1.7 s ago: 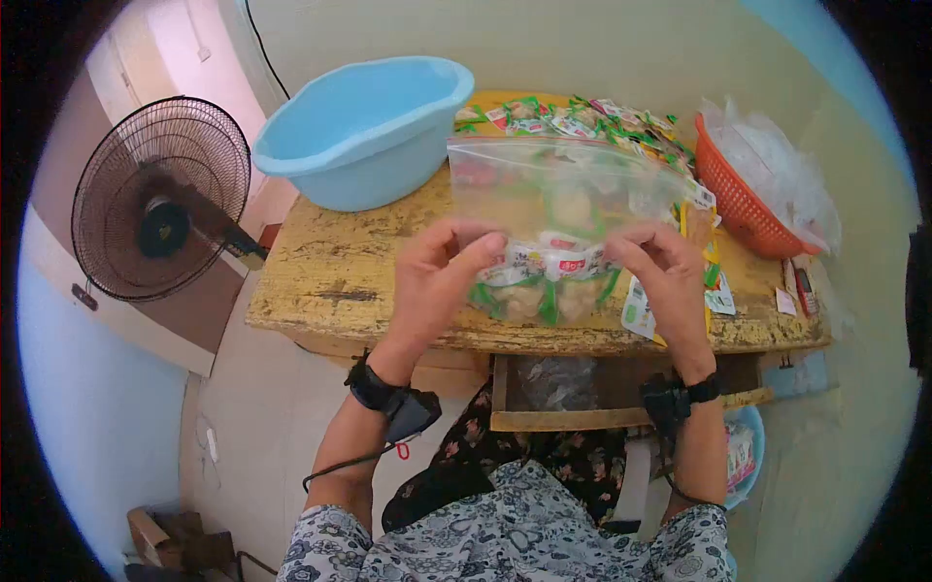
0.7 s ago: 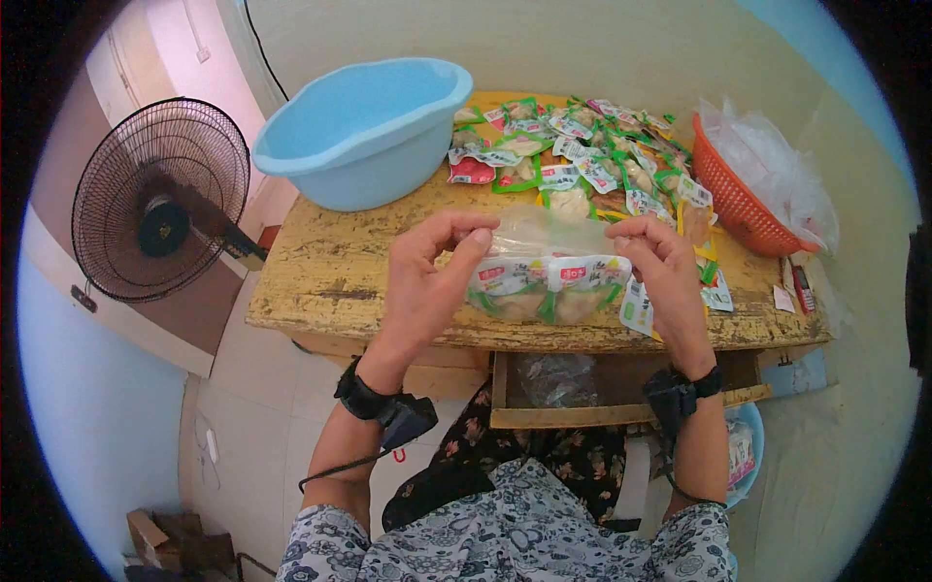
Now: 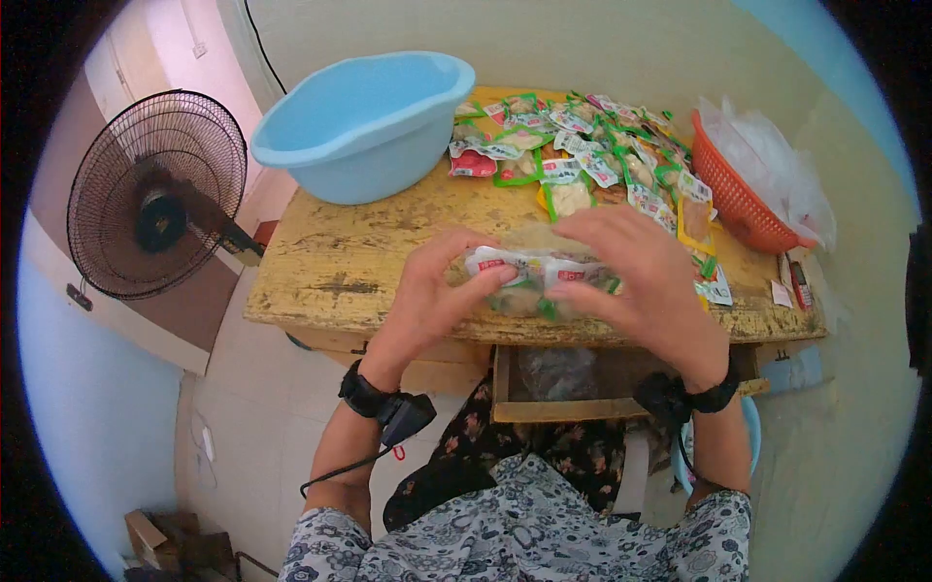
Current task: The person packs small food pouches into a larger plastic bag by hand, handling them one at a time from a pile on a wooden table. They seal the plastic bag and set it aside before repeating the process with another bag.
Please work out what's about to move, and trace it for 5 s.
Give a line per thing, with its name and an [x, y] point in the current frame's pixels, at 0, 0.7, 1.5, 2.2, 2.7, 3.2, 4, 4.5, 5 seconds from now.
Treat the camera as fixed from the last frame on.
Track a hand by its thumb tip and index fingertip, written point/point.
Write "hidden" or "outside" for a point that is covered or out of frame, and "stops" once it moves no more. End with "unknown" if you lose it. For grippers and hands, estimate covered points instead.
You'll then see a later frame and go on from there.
clear zip bag packed with green pouches: [536, 276] [693, 266] [736, 471] [706, 465] [699, 466] [713, 470] stops
clear zip bag with red seal line: hidden hidden hidden hidden hidden hidden hidden [747, 143] [712, 160]
left hand: [505, 283]/[496, 257] [495, 279]/[490, 232] [496, 270]/[488, 234] [472, 242]/[457, 216] [471, 245]/[458, 216] [459, 232]/[454, 216] [751, 168]/[754, 143] [737, 138]/[729, 119] [670, 119]/[664, 131]
right hand: [564, 270]/[573, 234] [741, 270]/[724, 271] [747, 486]/[744, 485] [722, 468]/[723, 467] [716, 472]/[718, 468] [743, 411]/[747, 401] [676, 389]/[685, 371] stops

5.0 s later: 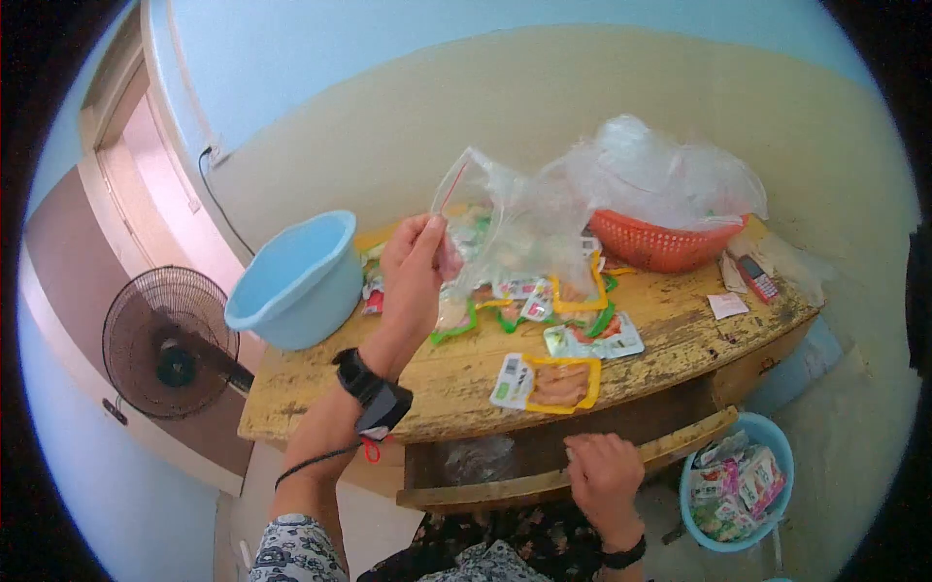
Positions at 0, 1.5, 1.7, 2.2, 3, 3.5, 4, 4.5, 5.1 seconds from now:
clear zip bag with red seal line: [507, 226] [389, 374] [399, 375] [400, 379] [420, 367] [414, 372] [401, 375] [371, 378] [377, 381]
green and white food pouch: hidden hidden hidden hidden [457, 371] [461, 402] [454, 409] [423, 405] [421, 414]
left hand: [434, 219]/[443, 229] [355, 395]/[350, 375] [370, 393]/[369, 383] [367, 397]/[370, 390] [377, 375]/[380, 366] [403, 387]/[406, 381] [406, 401]/[409, 395] [365, 400]/[371, 400] [358, 403]/[364, 404]
right hand: [573, 456]/[572, 444] [376, 388]/[376, 383] [420, 341]/[429, 349] [496, 277]/[518, 257] [458, 377]/[444, 358] [445, 441]/[432, 421] [438, 445]/[432, 417] [444, 396]/[448, 378] [400, 388]/[412, 384]

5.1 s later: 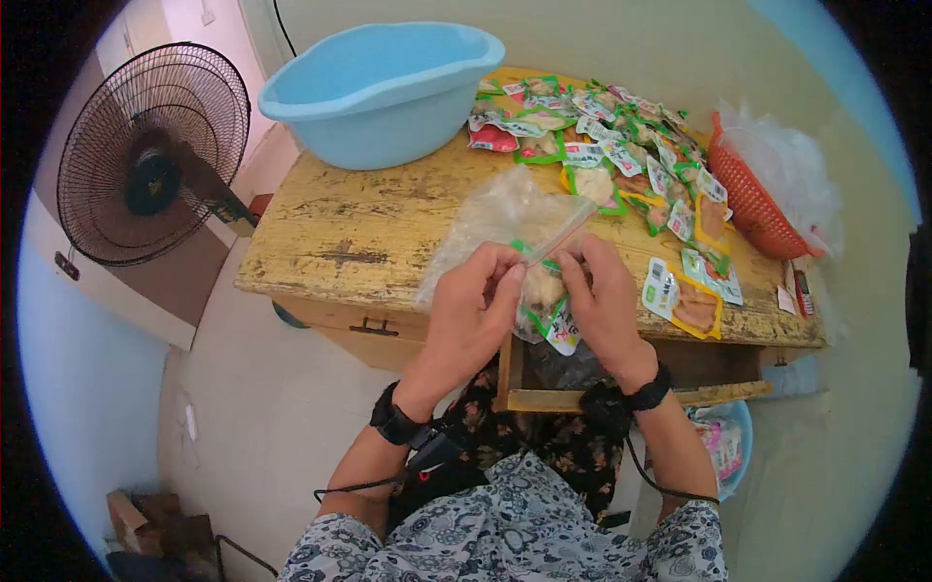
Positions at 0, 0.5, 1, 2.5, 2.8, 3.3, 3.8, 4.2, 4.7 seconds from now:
clear zip bag with red seal line: [502, 240] [505, 160] [461, 164] [568, 262] stops
green and white food pouch: [545, 295] [537, 191] [446, 256] [527, 260] stops
green and white food pouch: [507, 127] [507, 127] [507, 127] [507, 127] [507, 127] hidden hidden hidden [614, 169]
left hand: [521, 270]/[521, 272] [419, 127]/[438, 125] [343, 53]/[363, 46] [519, 166]/[513, 145] [505, 149]/[497, 138] [509, 118]/[504, 113] [518, 135]/[502, 113] [521, 120]/[512, 98] [577, 147]/[581, 129]
right hand: [560, 261]/[573, 259] [571, 138]/[578, 141] [540, 75]/[537, 49] [682, 345]/[688, 328] [682, 346]/[688, 332] [682, 347]/[687, 332] [680, 347]/[689, 330] [685, 347]/[689, 331] [711, 346]/[717, 335]

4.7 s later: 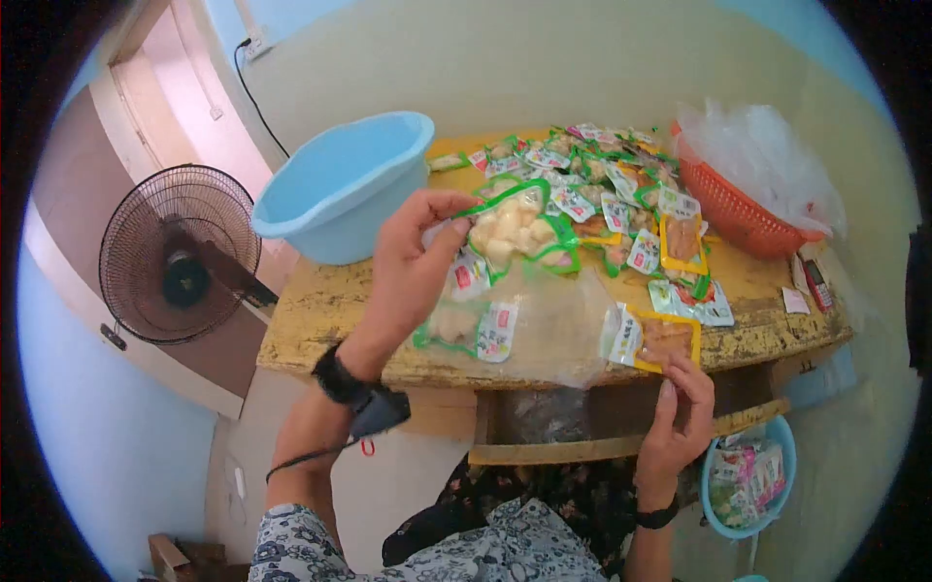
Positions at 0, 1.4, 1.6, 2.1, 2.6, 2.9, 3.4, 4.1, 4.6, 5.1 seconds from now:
clear zip bag with red seal line: [521, 323] [516, 326] [516, 329] [505, 321] [510, 310] [520, 301] [579, 316] [585, 315] [547, 314] [547, 314]
green and white food pouch: [466, 327] [466, 327] [466, 327] [467, 340] [479, 325] [483, 321] [536, 336] [484, 340] stops
green and white food pouch: [502, 236] [598, 351] [580, 331] [525, 303] [505, 284] [506, 277] [576, 293] [540, 288] [515, 285] [515, 285]
green and white food pouch: hidden hidden hidden hidden hidden hidden hidden hidden [618, 264] [738, 392]
left hand: [463, 226]/[467, 207] [592, 379]/[606, 357] [597, 393]/[618, 366] [620, 409]/[631, 388] [579, 405]/[592, 378] [573, 403]/[583, 373] [562, 270]/[560, 251] [563, 186]/[554, 184] [581, 293]/[603, 290] [650, 448]/[646, 401]
right hand: [670, 385]/[673, 372] [627, 345]/[622, 341] [619, 326]/[607, 325] [575, 339]/[573, 304] [540, 303]/[553, 269] [551, 304]/[550, 282] [640, 335]/[635, 319] [636, 341]/[627, 331] [653, 374]/[664, 337] [710, 422]/[715, 400]

